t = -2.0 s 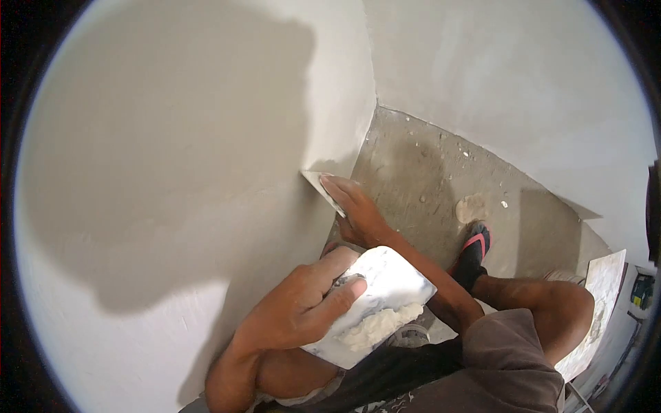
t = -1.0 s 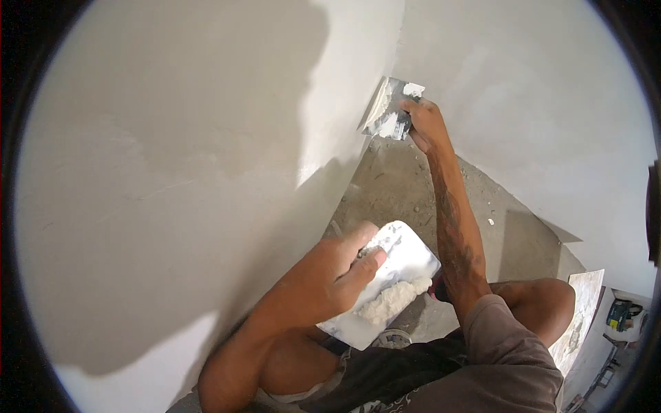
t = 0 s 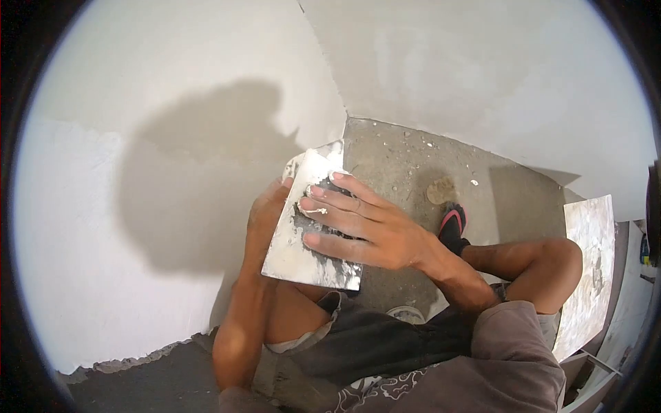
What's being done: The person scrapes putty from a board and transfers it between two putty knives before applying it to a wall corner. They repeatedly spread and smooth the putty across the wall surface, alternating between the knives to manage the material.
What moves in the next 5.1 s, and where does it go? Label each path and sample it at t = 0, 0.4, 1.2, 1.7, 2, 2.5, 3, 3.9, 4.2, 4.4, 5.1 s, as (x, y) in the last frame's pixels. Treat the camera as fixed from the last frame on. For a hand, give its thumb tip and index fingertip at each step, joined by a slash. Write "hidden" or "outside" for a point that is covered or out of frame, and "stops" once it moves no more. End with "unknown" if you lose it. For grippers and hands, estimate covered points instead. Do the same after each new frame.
wide putty knife loaded with white putty: (306, 165) (288, 193) (293, 201) (293, 199) (313, 227) (310, 211) (313, 213) stops
dark steel putty knife: (315, 229) (351, 175) (352, 189) (365, 137) (347, 119) (318, 106) (331, 118) (319, 106) (301, 140) (337, 119) (342, 112)
left hand: (289, 184)/(305, 180) (265, 180)/(279, 172) (272, 174)/(281, 168) (268, 174)/(277, 170) (295, 206)/(299, 207) (295, 194)/(298, 197) (299, 197)/(298, 199) (302, 198)/(301, 203) stops
right hand: (340, 247)/(313, 238) (384, 196)/(352, 179) (382, 210)/(338, 200) (375, 139)/(368, 139) (347, 120)/(346, 120) (317, 106)/(319, 102) (332, 124)/(332, 116) (320, 110)/(319, 103) (311, 146)/(303, 128) (336, 121)/(338, 120) (339, 112)/(341, 110)

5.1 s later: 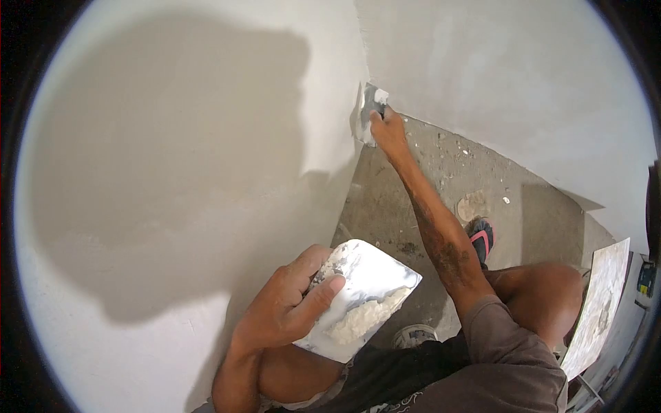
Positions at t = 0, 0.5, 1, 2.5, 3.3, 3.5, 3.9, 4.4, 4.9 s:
wide putty knife loaded with white putty: (356, 299) (360, 300) (361, 299) (364, 306) (360, 312) (360, 314) (359, 314) (363, 312) (353, 302)
dark steel putty knife: (374, 112) (349, 132) (358, 130) (367, 134) (358, 143) (359, 141) (370, 141) (358, 146) (360, 148)
left hand: (341, 278)/(336, 269) (346, 279)/(342, 266) (350, 279)/(340, 278) (353, 287)/(343, 279) (352, 293)/(349, 282) (349, 296)/(347, 285) (349, 294)/(349, 283) (353, 291)/(352, 282) (342, 279)/(340, 272)
right hand: (372, 112)/(372, 108) (349, 138)/(350, 133) (362, 127)/(361, 126) (365, 152)/(367, 133) (359, 157)/(359, 144) (360, 134)/(360, 136) (371, 137)/(371, 143) (360, 142)/(360, 149) (365, 146)/(362, 142)

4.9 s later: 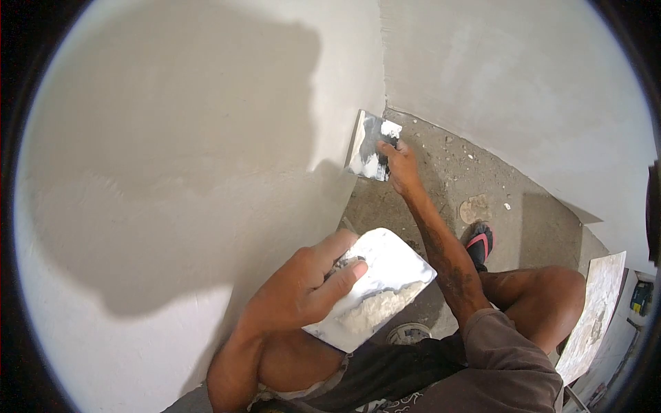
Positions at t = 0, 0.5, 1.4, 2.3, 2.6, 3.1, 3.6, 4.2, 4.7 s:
wide putty knife loaded with white putty: (371, 289) (335, 228) (353, 255) (365, 262) (363, 259) (361, 259) (352, 255) (358, 263) (360, 273)
dark steel putty knife: (374, 146) (389, 149) (402, 173) (390, 130) (373, 137) (371, 134) (375, 136) (411, 157) (416, 194)
left hand: (363, 266)/(358, 260) (318, 186)/(321, 179) (356, 204)/(351, 193) (360, 222)/(354, 216) (354, 223)/(345, 210) (352, 224)/(345, 205) (345, 215)/(338, 199) (354, 221)/(345, 206) (365, 224)/(350, 209)
right hand: (379, 143)/(376, 140) (400, 144)/(395, 138) (420, 174)/(410, 166) (392, 123)/(391, 126) (377, 133)/(373, 135) (375, 130)/(371, 131) (380, 131)/(375, 131) (424, 153)/(419, 150) (437, 195)/(432, 192)

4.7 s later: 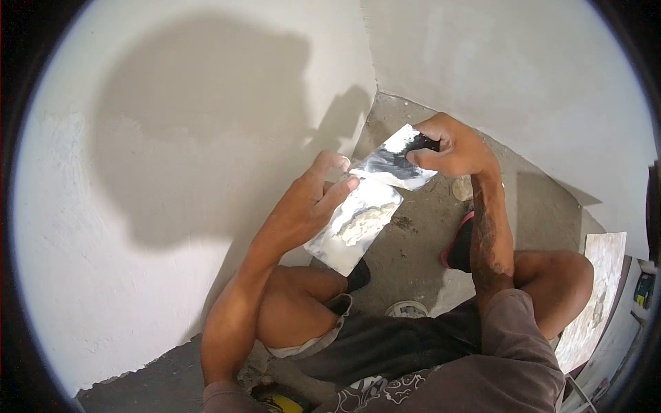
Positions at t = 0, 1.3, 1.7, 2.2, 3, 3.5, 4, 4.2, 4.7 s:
wide putty knife loaded with white putty: (352, 223) (358, 208) (358, 210) (357, 207) (356, 207) (355, 207) (354, 206) (354, 207) (356, 211)
dark steel putty knife: (398, 159) (363, 97) (345, 109) (361, 98) (363, 77) (378, 103) (360, 108) (341, 103) (366, 120)
left hand: (354, 180)/(344, 172) (347, 187)/(339, 184) (347, 192)/(336, 187) (349, 189)/(338, 184) (350, 188)/(338, 187) (352, 186)/(340, 185) (352, 184)/(340, 183) (352, 187)/(340, 184) (356, 190)/(344, 188)
right hand: (415, 158)/(412, 158) (360, 102)/(361, 93) (354, 130)/(351, 107) (361, 103)/(363, 94) (362, 80)/(360, 76) (378, 113)/(375, 111) (360, 109)/(360, 110) (343, 123)/(342, 99) (368, 128)/(364, 130)

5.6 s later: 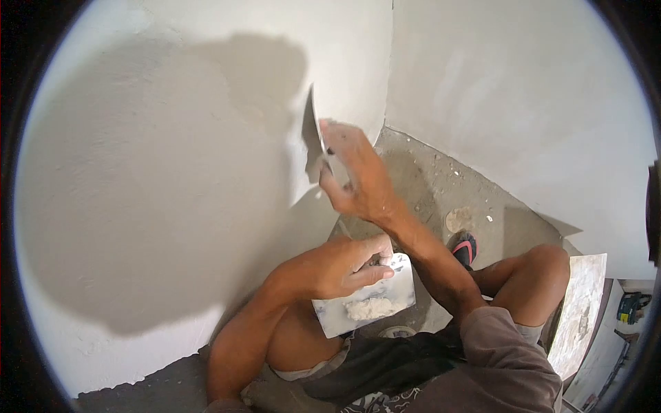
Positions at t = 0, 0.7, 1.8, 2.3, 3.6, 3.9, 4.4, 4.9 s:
wide putty knife loaded with white putty: (364, 295) (368, 278) (372, 279) (383, 271) stops
dark steel putty knife: (322, 136) (387, 101) (383, 136) (410, 87) (391, 119) (383, 106) (387, 117) (410, 71)
left hand: (390, 273)/(379, 263) (388, 249)/(380, 228) (385, 248)/(383, 224) (387, 246)/(378, 224) (387, 248)/(378, 226) stops
right hand: (328, 165)/(324, 128) (390, 114)/(389, 105) (389, 148)/(387, 149) (411, 87)/(406, 86) (393, 118)/(390, 119) (382, 114)/(382, 108) (394, 141)/(390, 127) (411, 77)/(409, 72)

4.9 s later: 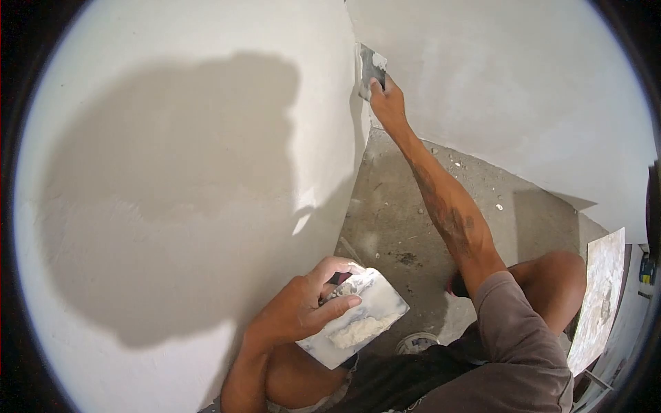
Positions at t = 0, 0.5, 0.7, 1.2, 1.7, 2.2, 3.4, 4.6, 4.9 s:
dark steel putty knife: (372, 72) (343, 69) (332, 84) (358, 103) (372, 93) (354, 60) (324, 93) (305, 169) (345, 140)
left hand: (355, 299)/(349, 272) (357, 302)/(351, 272) (358, 302)/(350, 275) (357, 303)/(350, 273) (358, 304)/(349, 272) (359, 305)/(352, 276) (359, 308)/(351, 282) stops
right hand: (374, 79)/(372, 74) (343, 86)/(342, 69) (345, 104)/(339, 82) (359, 102)/(354, 104) (373, 91)/(370, 90) (355, 73)/(355, 62) (329, 118)/(326, 86) (315, 185)/(302, 151) (347, 161)/(345, 144)

